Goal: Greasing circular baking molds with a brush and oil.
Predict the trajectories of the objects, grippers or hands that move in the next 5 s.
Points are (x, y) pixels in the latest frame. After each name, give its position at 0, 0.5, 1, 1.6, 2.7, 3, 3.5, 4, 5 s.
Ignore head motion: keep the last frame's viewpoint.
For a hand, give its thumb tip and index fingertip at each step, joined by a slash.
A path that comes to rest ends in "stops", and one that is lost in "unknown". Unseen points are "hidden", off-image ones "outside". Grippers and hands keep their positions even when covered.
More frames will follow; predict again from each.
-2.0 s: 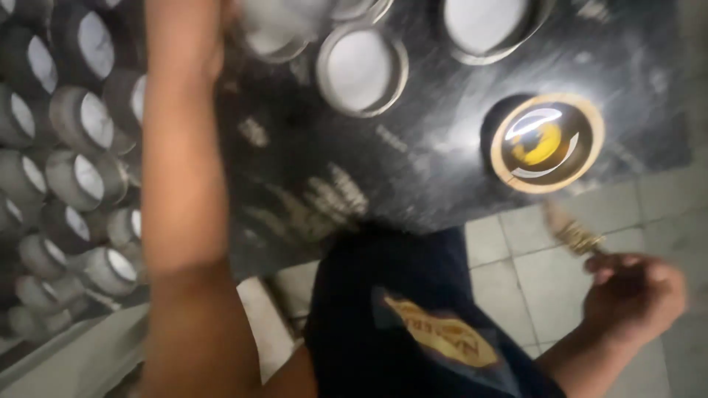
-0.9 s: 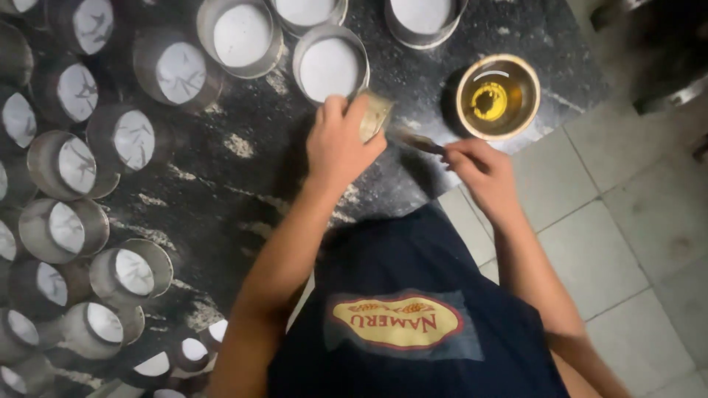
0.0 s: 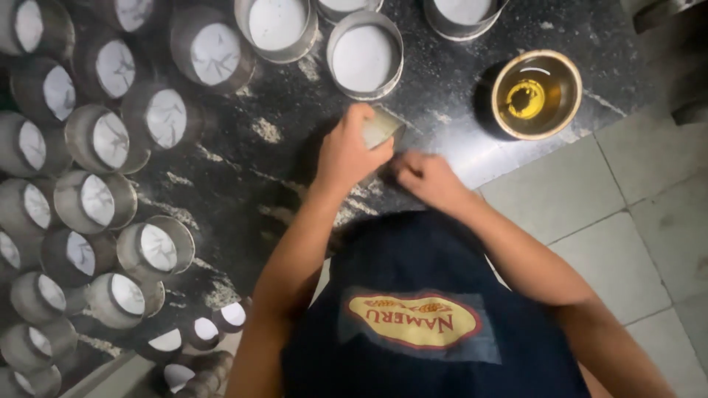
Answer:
pastry brush: (396, 166) (399, 149) (389, 159) (398, 179) (552, 115) (471, 119) (430, 122) (423, 153) (420, 144)
round paper-lined metal mold: (379, 129) (371, 145) (361, 156) (290, 174) (198, 199) stops
round paper-lined metal mold: (365, 55) (365, 55) (365, 55) (365, 55) (380, 90) (399, 106) (406, 105) (403, 135) (393, 133)
left hand: (389, 141)/(367, 113) (378, 154)/(354, 118) (367, 169)/(337, 144) (256, 187)/(253, 182) (356, 104)/(355, 124) (402, 96)/(385, 65) (410, 133)/(402, 91) (407, 141)/(400, 109) (397, 164)/(380, 122)
right hand: (402, 170)/(400, 165) (403, 168)/(402, 161) (398, 171)/(395, 169) (437, 174)/(425, 177) (566, 134)/(564, 130) (506, 134)/(498, 129) (432, 137)/(435, 132) (434, 160)/(432, 151) (424, 153)/(424, 150)

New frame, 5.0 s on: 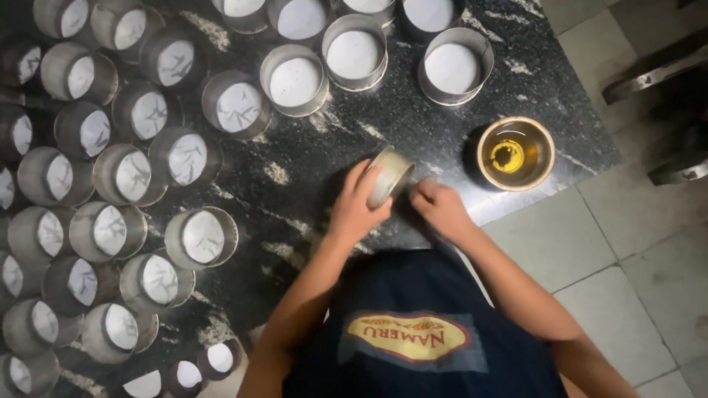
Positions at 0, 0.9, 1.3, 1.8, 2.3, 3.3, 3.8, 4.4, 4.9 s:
pastry brush: (412, 189) (394, 210) (408, 202) (511, 172) (519, 180) (523, 172) (534, 172) (410, 177) (401, 171)
round paper-lined metal mold: (387, 179) (363, 198) (268, 217) (213, 223) stops
round paper-lined metal mold: (294, 81) (294, 81) (294, 81) (294, 81) (294, 81) (313, 111) (359, 157) (406, 150) (377, 155)
dark round mold with wrinkled paper liner: (237, 105) (237, 105) (237, 105) (237, 105) (257, 147) (234, 111) stops
left hand: (391, 205)/(377, 169) (371, 205)/(351, 181) (240, 226)/(217, 221) (251, 148)/(225, 130) (265, 168)/(271, 174) (316, 135)/(319, 154) (335, 146)/(325, 128) (415, 157)/(415, 128) (381, 170)/(365, 135)
right hand: (415, 197)/(415, 195) (398, 214)/(403, 216) (449, 198)/(437, 197) (537, 190)/(532, 190) (536, 198)/(533, 195) (535, 195)/(538, 189) (544, 197)/(550, 192) (410, 190)/(406, 184) (403, 189)/(406, 180)

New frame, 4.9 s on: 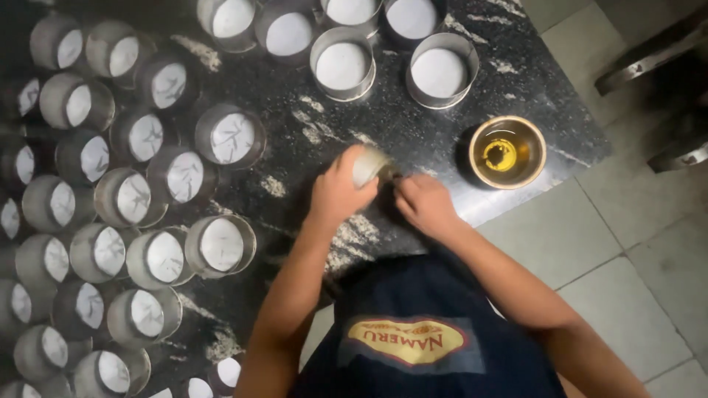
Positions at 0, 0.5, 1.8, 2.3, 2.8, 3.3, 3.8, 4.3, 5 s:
pastry brush: (394, 180) (383, 200) (372, 222) (509, 176) (518, 180) (510, 174) (509, 168) (431, 167) (396, 186)
round paper-lined metal mold: (370, 167) (359, 198) (323, 203) (247, 189) stops
round paper-lined metal mold: (343, 64) (343, 64) (343, 64) (343, 64) (344, 66) (356, 145) (386, 147) (393, 153) (376, 178)
left hand: (375, 181)/(356, 148) (366, 204)/(338, 181) (307, 222)/(289, 201) (239, 150)/(284, 126) (333, 88)/(337, 102) (331, 150)/(328, 162) (382, 144)/(369, 115) (405, 148)/(393, 120) (385, 187)/(365, 159)
right hand: (398, 198)/(399, 189) (388, 212)/(387, 205) (399, 209)/(392, 211) (540, 191)/(533, 190) (537, 201)/(534, 200) (527, 191)/(527, 189) (528, 186)/(529, 184) (460, 177)/(456, 172) (398, 199)/(399, 194)

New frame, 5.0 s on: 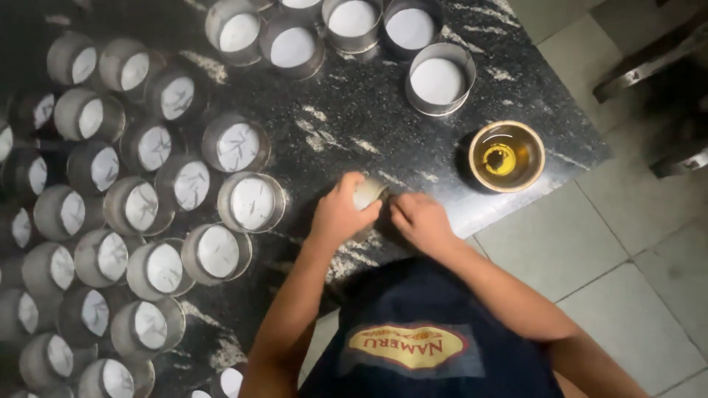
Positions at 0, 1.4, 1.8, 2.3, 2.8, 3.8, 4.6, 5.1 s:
pastry brush: (389, 201) (385, 227) (387, 213) (379, 230) (428, 199) (470, 185) (486, 182) (499, 173)
round paper-lined metal mold: (370, 195) (363, 202) (366, 208) (348, 205) (264, 152) stops
round paper-lined metal mold: (439, 78) (439, 78) (439, 78) (439, 78) (439, 78) (439, 78) (445, 86) (403, 145)
left hand: (378, 203)/(358, 177) (365, 227)/(348, 199) (372, 214)/(355, 193) (324, 205)/(317, 188) (224, 160)/(197, 152) (304, 59)/(284, 35) (419, 95)/(413, 115) (398, 141)/(390, 118)
right hand: (392, 215)/(393, 209) (394, 222)/(392, 227) (392, 223)/(396, 219) (409, 221)/(403, 224) (464, 204)/(456, 206) (506, 201)/(497, 200) (500, 193)/(501, 190) (515, 190)/(511, 188)

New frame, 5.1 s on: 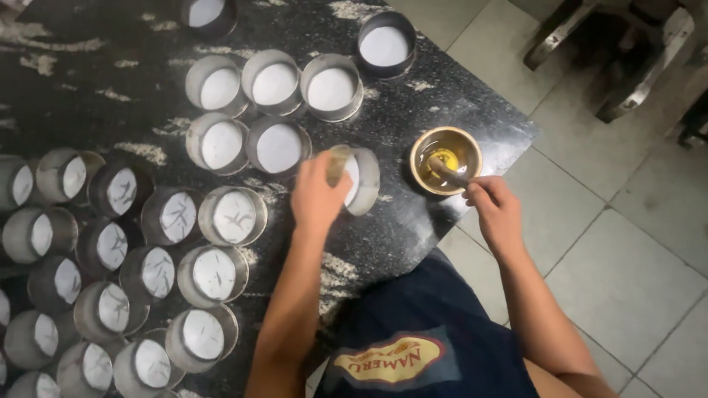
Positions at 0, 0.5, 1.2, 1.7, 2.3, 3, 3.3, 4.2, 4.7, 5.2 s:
pastry brush: (451, 176) (366, 213) (366, 203) (362, 221) (360, 230) (363, 218) (368, 243) (442, 180) (449, 172) (407, 192)
round paper-lined metal mold: (353, 179) (348, 201) (339, 211) (339, 233) (339, 245) (331, 236) (292, 275) (255, 343) stops
dark round paper-lined metal mold: (278, 147) (278, 147) (278, 147) (278, 147) (278, 147) (278, 147) (278, 147) (308, 174) (329, 205) (346, 200)
left hand: (348, 177)/(334, 157) (355, 188)/(341, 166) (350, 228)/(330, 202) (349, 228)/(334, 204) (346, 236)/(328, 215) (345, 251)/(321, 223) (273, 289)/(261, 268) (319, 198)/(310, 200) (314, 224)/(309, 234) (347, 195)/(330, 174)
right hand: (470, 188)/(466, 186) (373, 213)/(370, 216) (373, 210)/(375, 206) (371, 232)/(368, 238) (369, 242)/(369, 247) (369, 230)/(370, 228) (395, 235)/(390, 237) (462, 190)/(463, 188) (467, 187)/(467, 186) (427, 205)/(426, 199)

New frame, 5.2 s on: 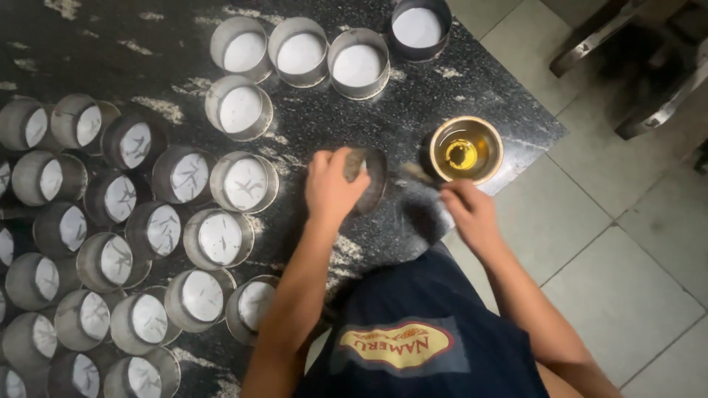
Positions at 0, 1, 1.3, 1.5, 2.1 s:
pastry brush: (426, 179) (382, 198) (378, 204) (378, 220) (374, 226)
dark round paper-lined metal mold: (363, 179) (361, 191) (357, 200) (363, 197) (357, 200)
left hand: (365, 174)/(350, 150) (367, 197)/(349, 168) (363, 209)/(343, 186) (365, 200)/(350, 172) (365, 201)/(344, 173)
right hand: (444, 194)/(444, 189) (392, 203)/(390, 203) (381, 215)/(381, 209) (383, 220)/(382, 223) (381, 224)/(380, 227)

